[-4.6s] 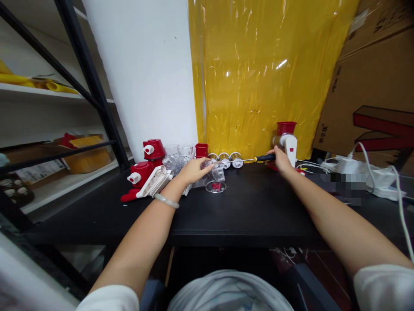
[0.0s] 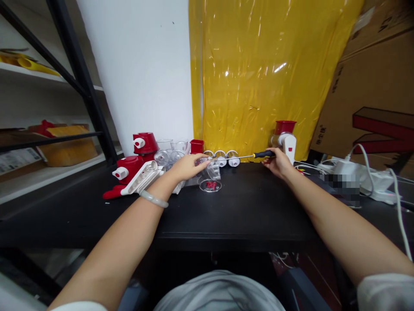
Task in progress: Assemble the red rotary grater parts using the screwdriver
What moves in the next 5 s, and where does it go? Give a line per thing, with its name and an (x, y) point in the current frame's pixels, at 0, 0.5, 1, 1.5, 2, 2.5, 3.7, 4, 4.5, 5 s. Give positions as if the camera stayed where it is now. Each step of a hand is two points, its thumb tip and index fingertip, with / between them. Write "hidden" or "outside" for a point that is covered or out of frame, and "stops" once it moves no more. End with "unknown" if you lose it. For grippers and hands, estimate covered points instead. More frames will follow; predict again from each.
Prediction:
right hand: (268, 148)/(269, 151) (268, 148)/(269, 151) (268, 148)/(267, 151) (270, 145)/(268, 151) (274, 142)/(270, 150) (270, 146)/(270, 150) (270, 146)/(270, 149) (269, 144)/(268, 152) (275, 142)/(269, 150) (270, 148)/(270, 150)

